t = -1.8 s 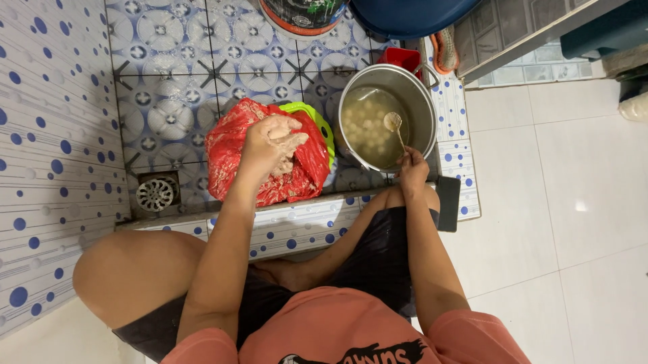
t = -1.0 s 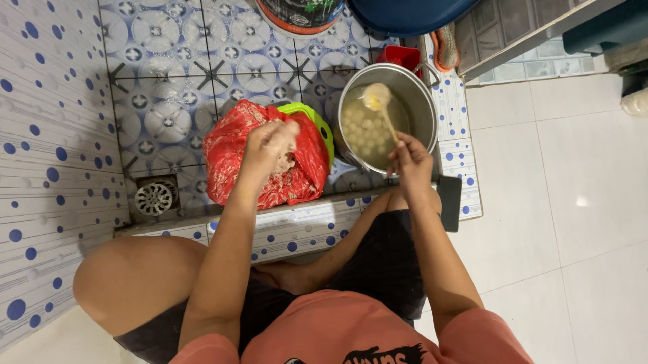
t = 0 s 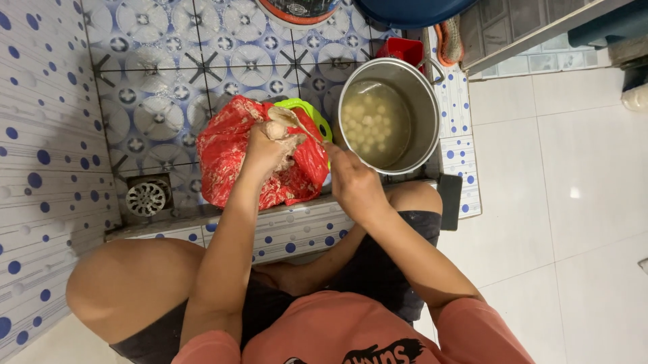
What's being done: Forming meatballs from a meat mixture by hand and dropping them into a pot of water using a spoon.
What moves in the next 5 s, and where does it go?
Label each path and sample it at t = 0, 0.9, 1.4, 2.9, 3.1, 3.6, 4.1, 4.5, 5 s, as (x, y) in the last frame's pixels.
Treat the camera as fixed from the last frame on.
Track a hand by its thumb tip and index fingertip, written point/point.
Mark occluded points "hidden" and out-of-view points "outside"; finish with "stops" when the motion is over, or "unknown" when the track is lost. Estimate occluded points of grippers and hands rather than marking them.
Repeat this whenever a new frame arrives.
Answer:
long-handled metal spoon: (305, 130) (349, 135) (405, 138) (392, 130) (390, 132) (393, 130) (399, 134) stops
ball of meat mixture: (275, 130) (332, 116) (394, 132) hidden hidden hidden hidden hidden hidden
ball of meat mixture: hidden hidden hidden hidden hidden (275, 148) (243, 130) (239, 127) (259, 133)
left hand: (306, 138)/(290, 141) (285, 136)/(278, 139) (276, 172)/(271, 145) (280, 164)/(284, 158) (279, 175)/(280, 164) (276, 132)/(279, 134) (249, 113)/(242, 97) (271, 130)/(251, 127) (270, 113)/(290, 137)
right hand: (334, 157)/(323, 144) (372, 152)/(365, 159) (419, 149)/(417, 151) (405, 149)/(401, 144) (403, 150)/(398, 145) (406, 150)/(402, 146) stops

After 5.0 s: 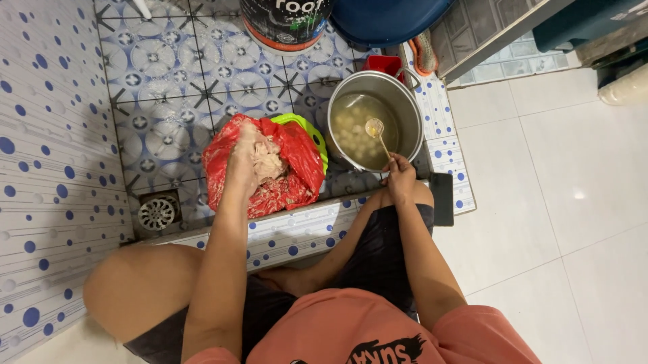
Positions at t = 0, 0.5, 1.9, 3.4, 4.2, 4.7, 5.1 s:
ball of meat mixture: (248, 144) (252, 146) (263, 147) (258, 146) (260, 150) stops
left hand: (256, 125)/(276, 146) (285, 150)/(270, 153) (291, 142)/(283, 136) (292, 150)/(269, 160) (290, 157)/(276, 162) (297, 152)/(288, 148) (291, 159)/(277, 161)

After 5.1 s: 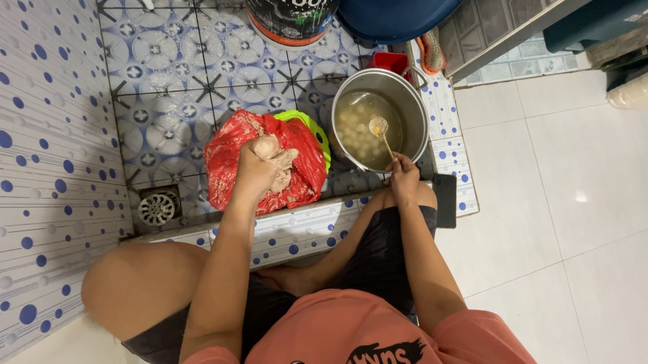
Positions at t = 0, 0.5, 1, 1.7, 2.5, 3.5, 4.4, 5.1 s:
long-handled metal spoon: (386, 143) (365, 134) (302, 141) (287, 131) (253, 138) (302, 163) (314, 163) (314, 136)
left hand: (295, 156)/(282, 158) (297, 146)/(290, 146) (297, 162)/(285, 158) (294, 147)/(278, 158) (291, 154)/(285, 159) (290, 141)/(277, 138) (295, 144)/(283, 138) (289, 140)/(282, 142)
right hand: (396, 158)/(392, 153) (382, 155)/(376, 146) (338, 169)/(326, 157) (302, 158)/(305, 149) (284, 155)/(284, 151) (302, 183)/(317, 168) (314, 179)/(324, 174) (338, 159)/(334, 160)

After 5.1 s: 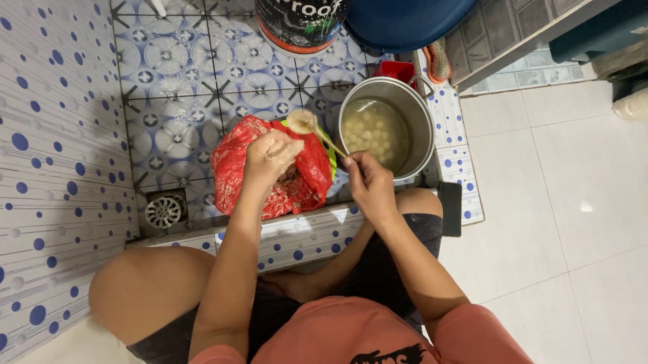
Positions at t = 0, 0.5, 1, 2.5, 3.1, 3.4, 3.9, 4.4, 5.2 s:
long-handled metal spoon: (324, 139) (312, 139) (305, 156) (410, 138) (393, 150) (395, 154) (400, 149) (403, 148) (404, 145)
ball of meat mixture: (275, 148) (274, 147) (283, 152) (400, 129) hidden hidden hidden hidden hidden
handful of meat mixture: hidden hidden hidden hidden hidden (275, 168) (262, 163) (254, 155) (243, 164)
left hand: (299, 142)/(292, 144) (305, 152)/(288, 156) (295, 159)/(291, 159) (282, 178)/(279, 167) (280, 185)/(280, 177) (286, 186)/(282, 180) (272, 143)/(274, 147) (267, 138)/(259, 136) (241, 134)/(241, 147)
right hand: (347, 162)/(343, 162) (336, 160)/(335, 157) (329, 178)/(327, 174) (424, 151)/(420, 150) (406, 156)/(406, 159) (408, 160)/(408, 164) (414, 164)/(410, 162) stops

